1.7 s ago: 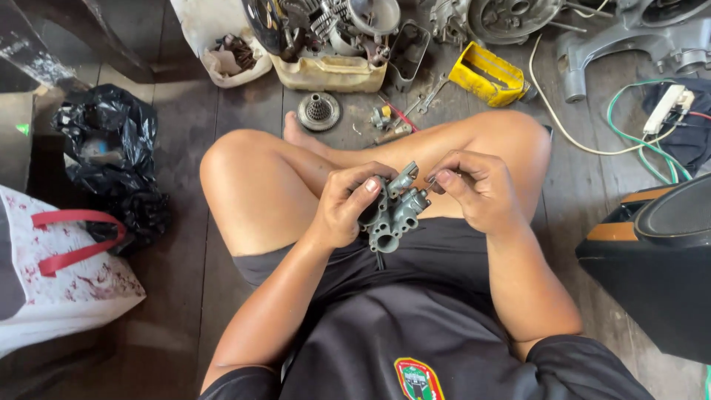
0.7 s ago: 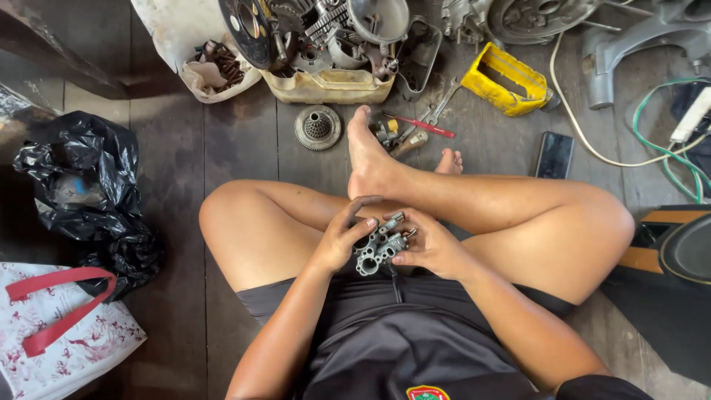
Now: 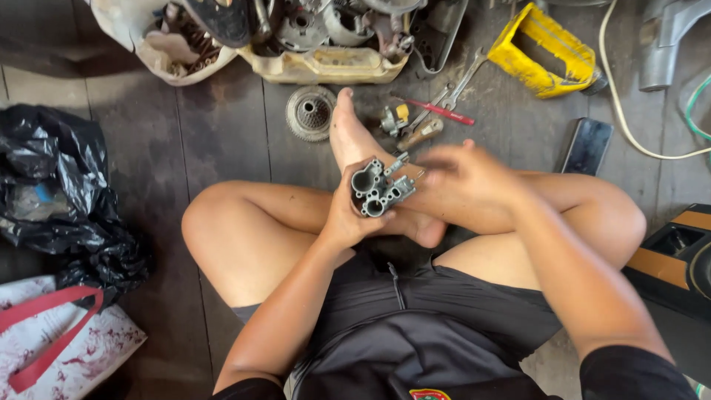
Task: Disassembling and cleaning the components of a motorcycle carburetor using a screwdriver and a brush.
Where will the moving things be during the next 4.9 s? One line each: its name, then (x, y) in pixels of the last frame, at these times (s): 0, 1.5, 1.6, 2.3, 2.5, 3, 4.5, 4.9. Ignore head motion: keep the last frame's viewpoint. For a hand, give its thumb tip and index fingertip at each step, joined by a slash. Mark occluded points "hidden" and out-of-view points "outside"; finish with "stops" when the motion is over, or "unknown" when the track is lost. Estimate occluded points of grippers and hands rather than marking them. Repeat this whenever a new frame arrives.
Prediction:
grey metal carburetor body: (380, 187) (385, 180) (385, 178) (389, 176) (396, 174) (393, 175) (402, 180) (403, 179)
red toothbrush: (435, 110) (432, 209) (439, 178) (450, 166) (425, 195) (443, 164) (454, 165) (466, 161)
left hand: (397, 220)/(374, 165) (359, 166)/(390, 165) (363, 170)/(391, 172) (368, 163)/(394, 173) (370, 162)/(388, 170) (372, 161)/(394, 172) (403, 191)/(387, 144) (423, 204)/(399, 155)
right hand: (432, 175)/(425, 155) (441, 210)/(440, 204) (453, 175)/(453, 171) (453, 175)/(458, 173) (431, 192)/(440, 188) (445, 171)/(457, 174) (457, 162)/(467, 171) (462, 152)/(475, 170)

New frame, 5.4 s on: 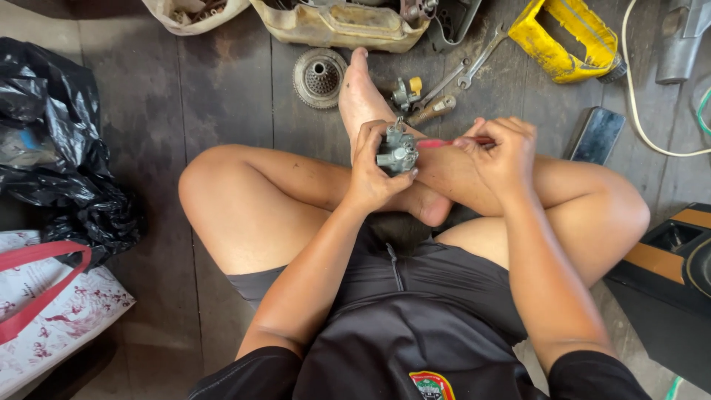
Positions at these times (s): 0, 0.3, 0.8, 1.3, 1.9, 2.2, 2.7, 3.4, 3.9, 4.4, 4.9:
grey metal carburetor body: (398, 151) (399, 151) (397, 148) (397, 148) (401, 155) (402, 158) (402, 157) (412, 171) (413, 171) (413, 182) (410, 186)
red toothbrush: (455, 142) (468, 141) (463, 138) (454, 152) (460, 148) (454, 160) (451, 164) (473, 153) (475, 158) (476, 166) (468, 191)
left hand: (418, 173)/(399, 130) (417, 171)/(398, 129) (410, 166)/(395, 124) (409, 161)/(391, 124) (412, 166)/(398, 132) (417, 169)/(401, 136) (418, 172)/(401, 136) (418, 182)/(426, 152) (421, 179)/(426, 154) (432, 195)/(428, 165) (434, 207)/(423, 165)
right hand: (449, 140)/(471, 146) (456, 138)/(477, 143) (459, 136)/(485, 142) (450, 146)/(480, 144) (452, 145)/(484, 143) (447, 156)/(467, 155) (448, 155)/(468, 151) (464, 157)/(487, 150) (468, 162)/(494, 153) (469, 169)/(499, 159) (469, 178)/(490, 181)

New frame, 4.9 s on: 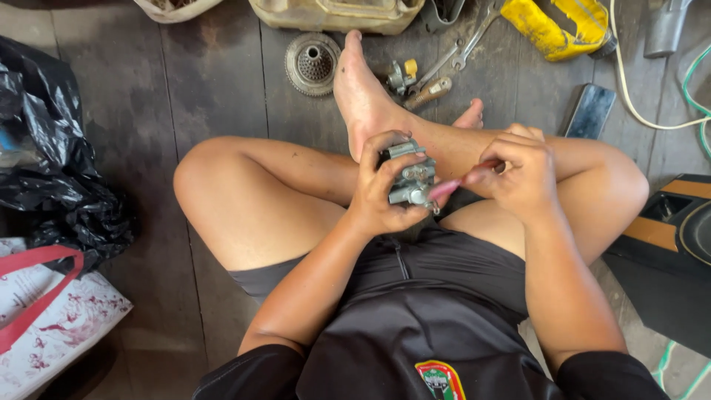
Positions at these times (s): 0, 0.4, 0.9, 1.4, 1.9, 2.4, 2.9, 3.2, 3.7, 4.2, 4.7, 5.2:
grey metal carburetor body: (411, 176) (405, 168) (407, 169) (404, 165) (404, 150) (398, 147) (396, 144) (397, 146) (394, 145) (419, 158) stops
red toothbrush: (467, 179) (480, 157) (464, 161) (496, 150) (440, 156) (439, 140) (444, 136) (434, 144) (441, 138) (501, 161) (472, 177) (473, 164)
left hand: (436, 197)/(425, 154) (429, 188)/(409, 144) (428, 192)/(416, 144) (413, 182)/(415, 138) (401, 171)/(404, 124) (402, 170)/(386, 118) (405, 167)/(384, 118) (403, 172)/(386, 119) (402, 168)/(382, 121) (424, 172)/(402, 131) (421, 177)/(417, 143) (418, 176)/(418, 140)
right hand: (468, 166)/(488, 168) (480, 158)/(499, 168) (472, 156)/(491, 161) (491, 145)/(511, 154) (445, 158)/(464, 155) (451, 143)/(465, 141) (458, 138)/(473, 138) (448, 146)/(462, 143) (452, 138)/(466, 134) (513, 166)/(522, 162) (496, 172)/(515, 168) (495, 169)/(511, 162)

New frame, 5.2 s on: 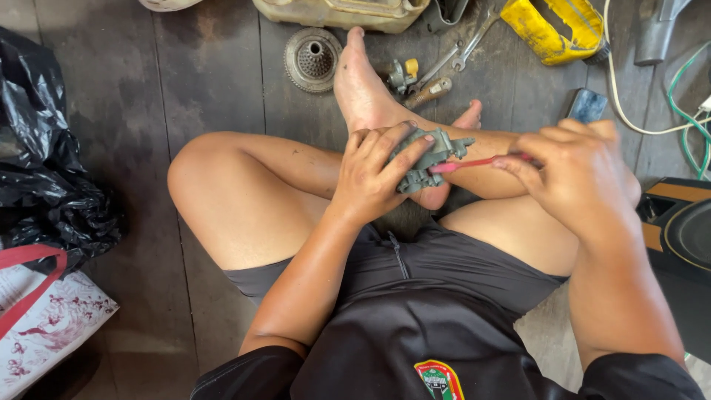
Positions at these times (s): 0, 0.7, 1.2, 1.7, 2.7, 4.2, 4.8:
grey metal carburetor body: (424, 159) (411, 150) (399, 141) (404, 141) (429, 204) (422, 186) (424, 174)
red toothbrush: (480, 162) (483, 145) (454, 150) (470, 148) (561, 166) (490, 193) (490, 162)
left hand: (425, 173)/(428, 136) (411, 169)/(420, 116) (400, 167)/(395, 95) (418, 172)/(403, 105) (455, 229)/(431, 161) (434, 205)/(428, 143) (435, 184)/(427, 136)
right hand: (502, 168)/(519, 161) (496, 153)/(509, 146) (464, 152)/(469, 156) (484, 154)/(483, 157) (561, 173)/(559, 169) (506, 194)/(513, 181) (506, 166)/(514, 158)

